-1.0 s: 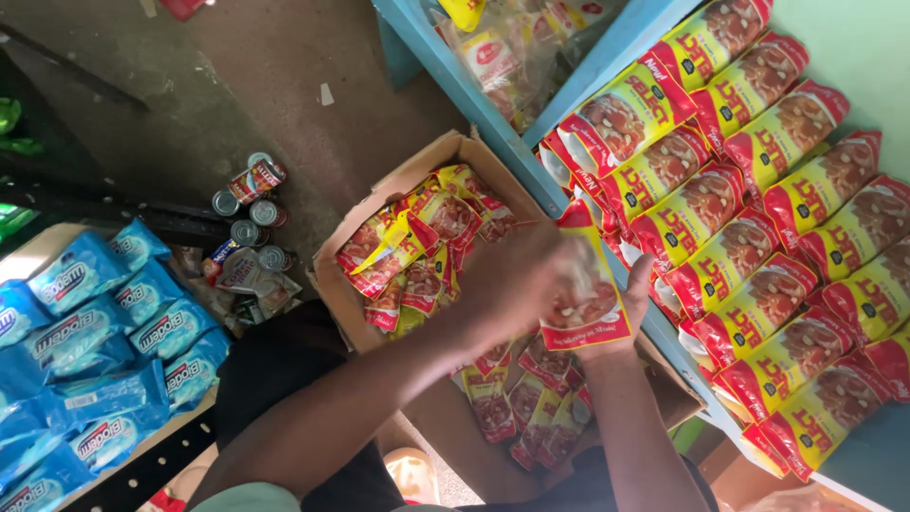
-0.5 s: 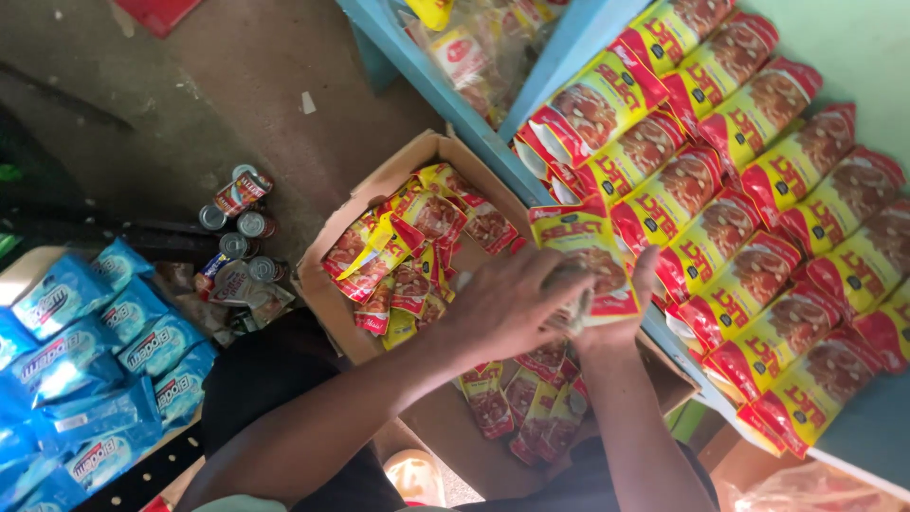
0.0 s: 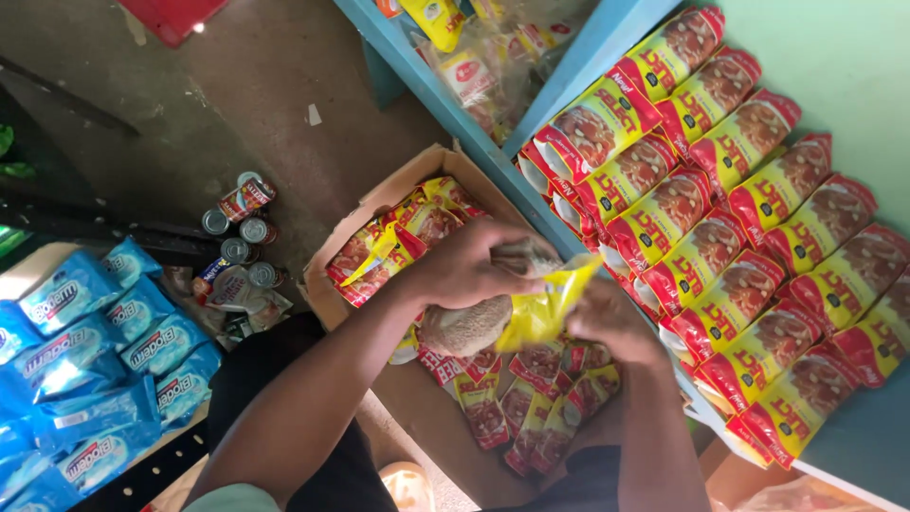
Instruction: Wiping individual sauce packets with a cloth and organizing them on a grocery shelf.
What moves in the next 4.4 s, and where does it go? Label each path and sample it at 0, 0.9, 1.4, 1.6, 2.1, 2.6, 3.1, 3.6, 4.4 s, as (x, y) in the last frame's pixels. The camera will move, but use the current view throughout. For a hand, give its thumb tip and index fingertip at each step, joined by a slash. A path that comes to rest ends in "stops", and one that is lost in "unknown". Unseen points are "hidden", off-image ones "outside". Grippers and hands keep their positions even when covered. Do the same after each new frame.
red and yellow sauce pouch: (552, 303) (560, 282) (554, 281) (562, 287) (549, 292) (551, 289) (563, 292) (562, 295) (574, 285)
gray-beige cloth: (483, 306) (513, 265) (505, 273) (523, 290) (525, 275) (530, 272) (537, 288) (537, 285) (485, 211)
left hand: (536, 291)/(555, 263) (498, 278)/(531, 242) (501, 276)/(523, 256) (510, 292)/(536, 274) (522, 279)/(542, 254) (522, 274)/(532, 246) (532, 296)/(539, 273) (524, 296)/(535, 274) (503, 202)/(506, 176)
right hand: (565, 333)/(556, 294) (550, 302)/(547, 266) (564, 299)/(548, 268) (562, 294)/(547, 266) (540, 310)/(527, 296) (533, 302)/(535, 289) (552, 298)/(548, 280) (552, 298)/(545, 278) (560, 296)/(551, 276)

